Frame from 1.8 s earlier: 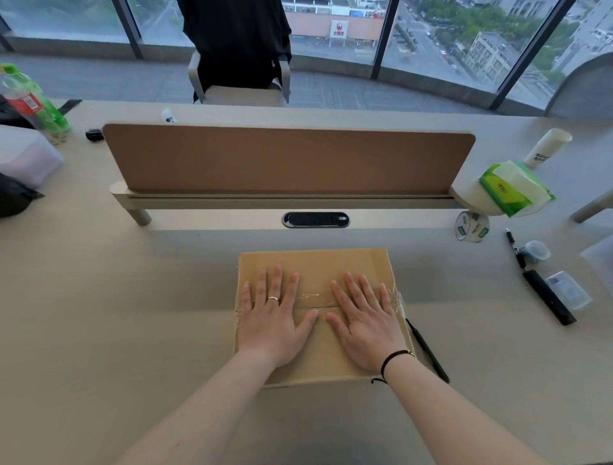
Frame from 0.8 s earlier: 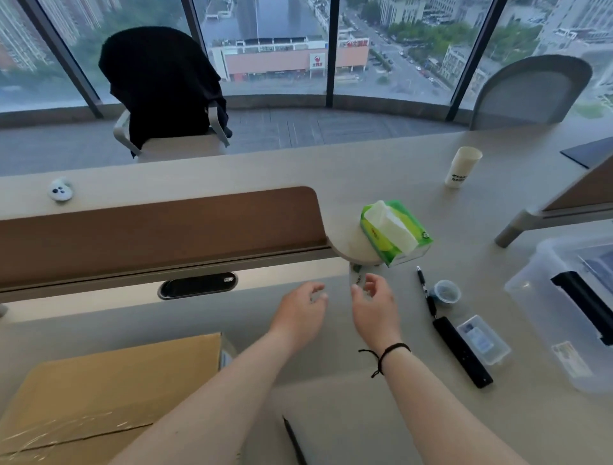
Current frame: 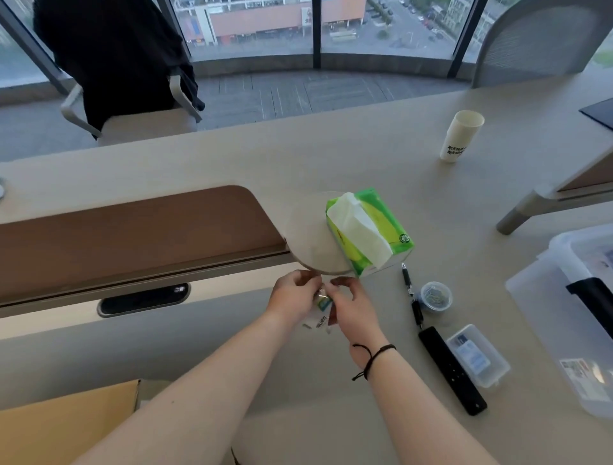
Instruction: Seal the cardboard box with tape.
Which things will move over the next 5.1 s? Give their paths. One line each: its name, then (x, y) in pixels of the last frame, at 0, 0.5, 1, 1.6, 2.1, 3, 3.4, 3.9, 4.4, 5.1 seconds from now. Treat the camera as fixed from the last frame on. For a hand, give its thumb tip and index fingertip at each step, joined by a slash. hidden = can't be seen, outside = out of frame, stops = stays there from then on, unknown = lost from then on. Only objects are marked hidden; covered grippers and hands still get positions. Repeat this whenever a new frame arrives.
roll of clear tape with white printed core: (322, 309) (314, 312) (269, 338) outside outside outside outside outside outside outside
left hand: (318, 276)/(319, 277) (322, 282)/(324, 280) (263, 286)/(258, 287) outside outside outside outside outside outside outside
right hand: (326, 285)/(328, 286) (321, 281)/(325, 284) (266, 298)/(262, 308) outside outside outside outside outside outside outside

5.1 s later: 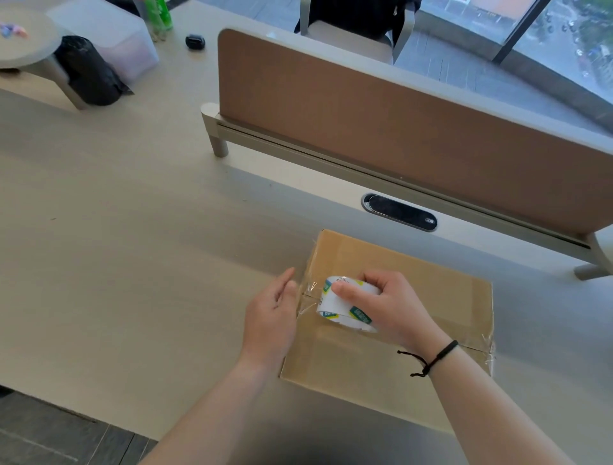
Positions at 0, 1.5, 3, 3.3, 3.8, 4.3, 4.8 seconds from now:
roll of clear tape with white printed core: (348, 305) (384, 311) (441, 325) (442, 330) (489, 339) (514, 353) (528, 364)
left hand: (288, 282)/(293, 267) (318, 240)/(322, 259) stops
right hand: (334, 285)/(353, 302) (375, 292)/(421, 312) (434, 293)/(470, 323) (440, 305)/(474, 330) (481, 319)/(520, 335) (492, 337)/(553, 355) (501, 349)/(560, 366)

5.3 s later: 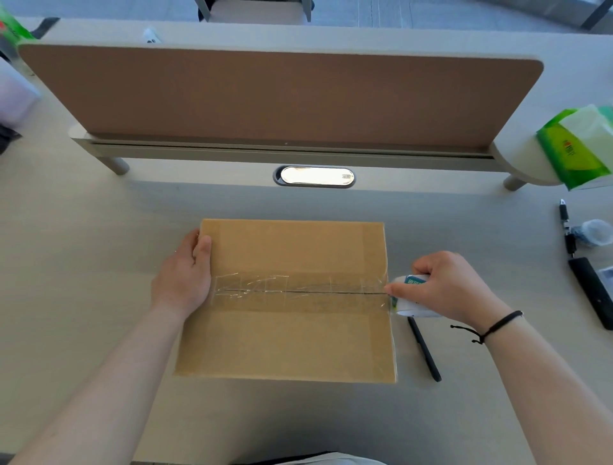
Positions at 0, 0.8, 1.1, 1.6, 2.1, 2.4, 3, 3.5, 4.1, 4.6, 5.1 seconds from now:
left hand: (203, 235)/(209, 239) (333, 302)/(289, 246) (375, 327)/(336, 256) (426, 348)/(387, 270) (413, 330)/(396, 270) (345, 311)/(316, 257) (401, 279)/(382, 240) (398, 280)/(387, 241) (395, 283)/(388, 241) (388, 288)/(385, 239) (389, 287)/(385, 239)
right hand: (388, 291)/(437, 283) (388, 289)/(437, 284) (391, 289)/(438, 283) (394, 274)/(441, 282) (404, 279)/(443, 288) (405, 282)/(448, 286) (413, 279)/(447, 293) (411, 287)/(450, 290) (400, 290)/(435, 291) (405, 282)/(424, 299) (427, 317)/(427, 318)

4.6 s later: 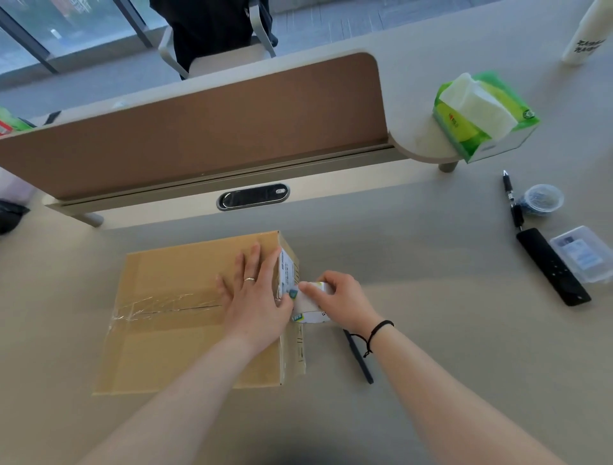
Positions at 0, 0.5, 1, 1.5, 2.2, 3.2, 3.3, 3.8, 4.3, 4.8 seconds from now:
roll of clear tape with white printed core: (311, 303) (314, 303) (314, 303) (314, 303) (316, 304) (319, 304) (319, 305) (319, 308) (321, 302) (328, 305)
black pen-shaped craft knife: (358, 355) (358, 355) (337, 347) (366, 308) (289, 320) (289, 310) stops
left hand: (284, 292)/(274, 246) (285, 291)/(275, 245) (286, 293)/(278, 246) (321, 248)/(319, 269) (331, 292)/(313, 287) (327, 296)/(321, 292) (329, 301)/(317, 293) (332, 308)/(317, 301) (329, 306)/(325, 302) (332, 305)/(340, 305)
right hand: (299, 284)/(324, 298) (353, 317)/(360, 318) (345, 353)/(355, 344) (359, 324)/(352, 328) (290, 333)/(288, 353) (286, 322)/(284, 345) stops

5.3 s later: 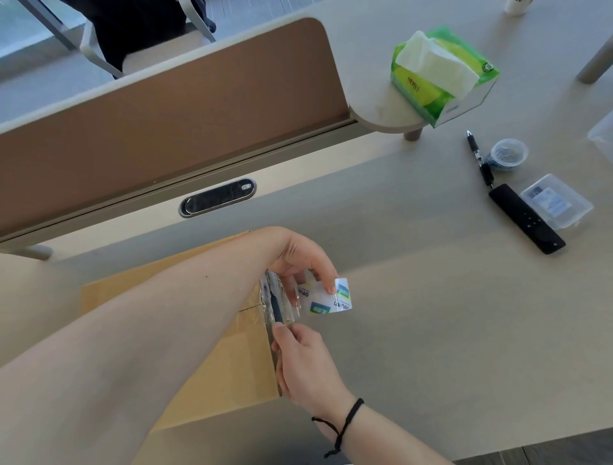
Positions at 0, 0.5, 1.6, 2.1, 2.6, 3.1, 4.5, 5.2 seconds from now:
roll of clear tape with white printed core: (326, 296) (330, 290) (328, 252) (300, 244) (289, 263) (280, 300) (364, 243) (395, 166)
black pen-shaped craft knife: (278, 314) (287, 340) hidden (332, 339) stops
left hand: (330, 294)/(331, 296) (335, 286)/(343, 285) (331, 246)/(339, 236) (302, 233)/(309, 224) (296, 252)/(301, 241) (285, 282)/(289, 242) (328, 205)/(354, 205) (389, 112)/(400, 104)
right hand: (276, 324)/(279, 350) (287, 351)/(292, 380) (283, 318)/(289, 297) (230, 331)/(265, 281) (321, 293)/(348, 248) (274, 319)/(285, 288) (355, 230)/(384, 249) (396, 144)/(399, 164)

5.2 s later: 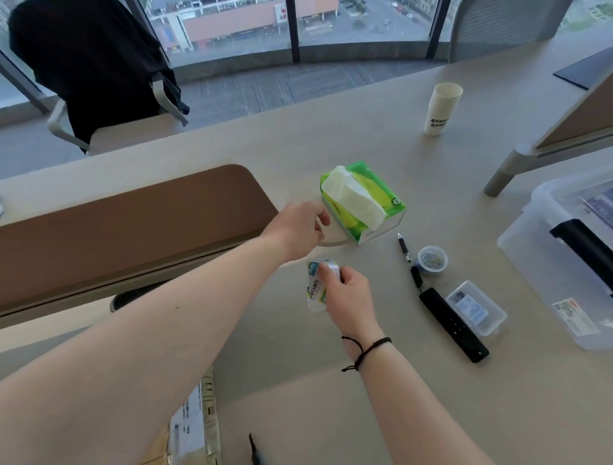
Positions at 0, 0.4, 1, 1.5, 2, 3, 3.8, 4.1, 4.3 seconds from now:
roll of clear tape with white printed core: (321, 285) (321, 276) (323, 275) (323, 303) (322, 323) (321, 305) stops
brown cardboard box: (177, 431) (177, 431) (177, 431) (177, 431) (177, 431) (177, 431) (177, 431) outside outside
left hand: (315, 232)/(326, 226) (315, 228)/(326, 226) (309, 240)/(321, 240) (308, 243)/(320, 240) (310, 248)/(320, 245) (303, 281)/(315, 251) (117, 387)/(141, 365) outside outside
right hand: (321, 265)/(324, 285) (321, 256)/(320, 274) (308, 279)/(311, 287) (318, 290)/(319, 305) (321, 305)/(315, 318) (327, 302)/(343, 293) (128, 401)/(151, 365) outside/(155, 393) outside/(158, 394)

